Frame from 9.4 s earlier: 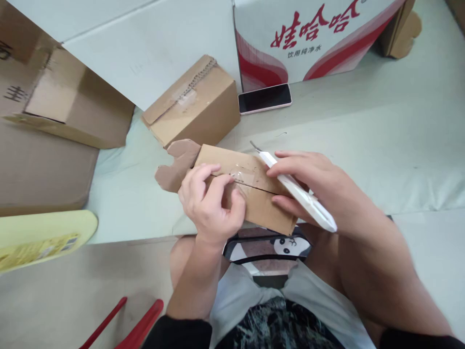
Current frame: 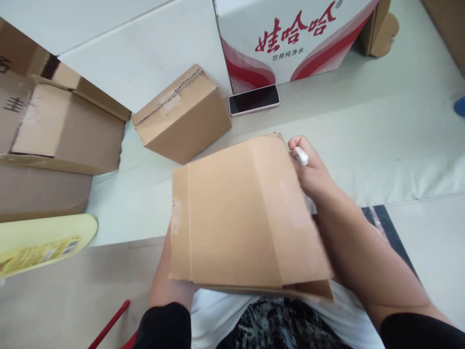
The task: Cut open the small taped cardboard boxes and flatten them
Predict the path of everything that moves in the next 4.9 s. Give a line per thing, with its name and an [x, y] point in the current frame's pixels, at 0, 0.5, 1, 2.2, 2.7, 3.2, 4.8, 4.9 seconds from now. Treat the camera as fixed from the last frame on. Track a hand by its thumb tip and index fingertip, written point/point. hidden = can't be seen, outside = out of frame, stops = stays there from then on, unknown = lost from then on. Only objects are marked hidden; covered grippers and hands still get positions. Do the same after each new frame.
small brown cardboard box: [243, 215] [236, 190] [243, 177] [219, 134] [275, 48] [346, 12] outside [376, 25]
white utility knife: [300, 155] [298, 155] [309, 152] [311, 164] [344, 160] [403, 163] [453, 16] [452, 26]
right hand: [273, 157]/[292, 152] [274, 165]/[295, 150] [277, 157]/[302, 147] [272, 168]/[267, 156] [316, 132]/[316, 142] [390, 92]/[360, 96] [446, 3]/[432, 17] [429, 25]/[417, 34]

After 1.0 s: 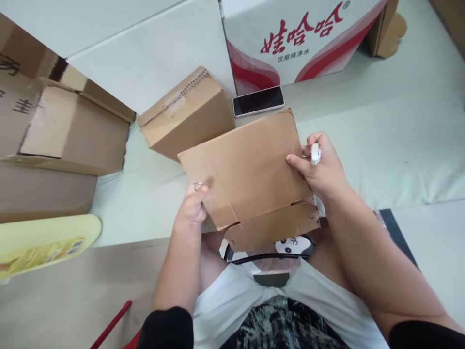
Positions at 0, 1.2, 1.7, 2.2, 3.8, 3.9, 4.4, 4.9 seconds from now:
small brown cardboard box: [248, 179] [223, 135] [288, 49] [370, 11] outside [388, 25] stops
small brown cardboard box with torn seam: [186, 112] [186, 112] [186, 112] [186, 112] [186, 112] [186, 112] [167, 133] [150, 149]
white utility knife: [315, 154] [318, 167] [353, 163] [416, 167] outside outside [239, 96] [233, 119]
right hand: [283, 159]/[308, 149] [279, 170]/[272, 158] [324, 134]/[324, 145] [404, 94]/[369, 97] [459, 2]/[443, 17] [441, 25]/[429, 34] [226, 107]/[229, 99] [216, 114]/[235, 109]

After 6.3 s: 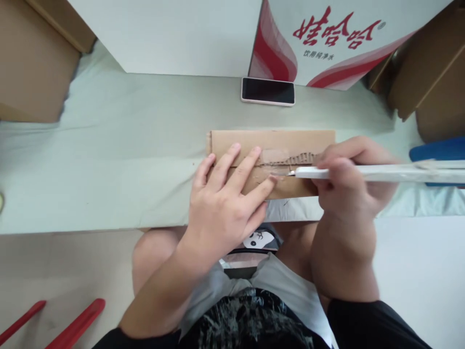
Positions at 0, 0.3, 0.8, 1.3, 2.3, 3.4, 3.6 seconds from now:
small brown cardboard box with torn seam: [272, 163] [269, 164] [269, 162] [267, 161] [269, 166] [239, 175] [244, 179]
white utility knife: [378, 174] [352, 172] [352, 182] [405, 165] [376, 176] [343, 193] [376, 190]
left hand: [265, 198]/[273, 179] [261, 195]/[273, 178] [260, 193]/[273, 175] [214, 170]/[209, 148] [222, 219]/[237, 182] [149, 199]/[146, 193] [131, 195]/[145, 191]
right hand: [335, 158]/[320, 174] [314, 156]/[304, 170] [285, 158]/[285, 162] [382, 122]/[357, 132] [364, 147]/[355, 149] [298, 201]/[316, 172] [350, 190]/[347, 169]

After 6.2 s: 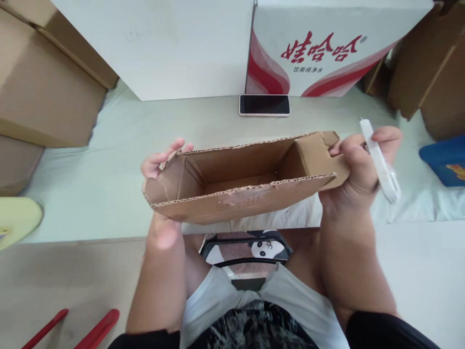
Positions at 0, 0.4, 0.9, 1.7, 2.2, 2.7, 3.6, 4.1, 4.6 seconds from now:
small brown cardboard box with torn seam: [243, 182] [227, 167] [213, 143] [244, 162] [234, 163] [256, 138] [230, 133] [229, 138] [225, 141]
white utility knife: [379, 161] [379, 160] [377, 181] [315, 159] [288, 161] [316, 170] [297, 176] [294, 182] [274, 183]
left hand: [154, 235]/[159, 163] [185, 198]/[158, 154] [145, 158]/[162, 152] [177, 156]/[190, 151] unknown
right hand: [341, 145]/[372, 146] [353, 138]/[357, 149] [356, 160]/[335, 162] [289, 166]/[307, 139] [285, 167]/[284, 147] [309, 151]/[300, 144] [280, 166]/[279, 160] [273, 178]/[271, 163] [269, 181]/[260, 172]

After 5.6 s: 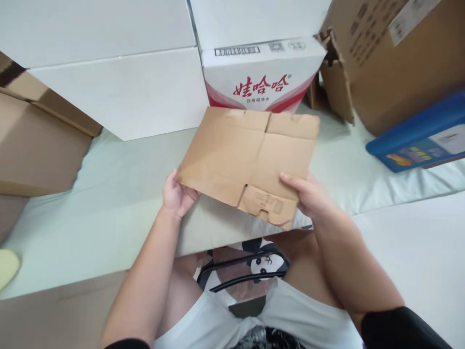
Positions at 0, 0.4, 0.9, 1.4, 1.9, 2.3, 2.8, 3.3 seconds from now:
small brown cardboard box with torn seam: [251, 163] outside [342, 81] [359, 65] [323, 67] hidden hidden hidden
white utility knife: [254, 183] [257, 178] [257, 178] [257, 178] [257, 178] [257, 178] [264, 174] [154, 169]
left hand: [180, 167]/[193, 168] [194, 173]/[200, 177] [203, 177]/[205, 178] [207, 178]/[207, 180] [205, 179]/[207, 184] [182, 187]/[184, 192] [142, 197]/[146, 204] [170, 200]/[169, 204]
right hand: [277, 173]/[274, 166] [456, 110]/outside [346, 121]/[350, 108] [338, 105]/[343, 107] [306, 114]/[319, 99] [245, 176]/[245, 171] [259, 184]/[263, 173] [157, 190]/[169, 186]

